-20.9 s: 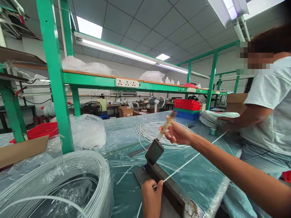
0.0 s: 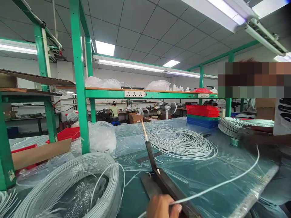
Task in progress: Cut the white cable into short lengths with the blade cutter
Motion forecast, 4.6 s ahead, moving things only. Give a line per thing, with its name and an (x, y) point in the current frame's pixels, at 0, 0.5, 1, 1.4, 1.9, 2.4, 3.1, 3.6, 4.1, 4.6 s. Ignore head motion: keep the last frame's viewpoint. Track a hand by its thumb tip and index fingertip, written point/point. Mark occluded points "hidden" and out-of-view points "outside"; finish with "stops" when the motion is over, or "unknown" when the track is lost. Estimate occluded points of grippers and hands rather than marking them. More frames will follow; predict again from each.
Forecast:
blade cutter lever with wooden handle: (148, 144) (148, 144) (149, 143) (158, 144) (173, 160) (177, 166) (182, 181) (185, 185) (175, 164) (150, 141)
white cable: hidden (169, 189) (173, 189) (176, 189) (175, 189) (174, 188) (171, 190) (171, 192) (160, 176) (161, 177)

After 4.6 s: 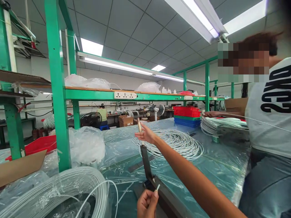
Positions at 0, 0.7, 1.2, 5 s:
white cable: (157, 189) (139, 176) (180, 192) hidden
left hand: (156, 189)/(155, 201) (141, 180)/(146, 181) (163, 175)/(156, 162) unknown
right hand: (141, 123)/(136, 127) (150, 188)/(147, 190) (182, 197)/(180, 215) (136, 130)/(134, 136)

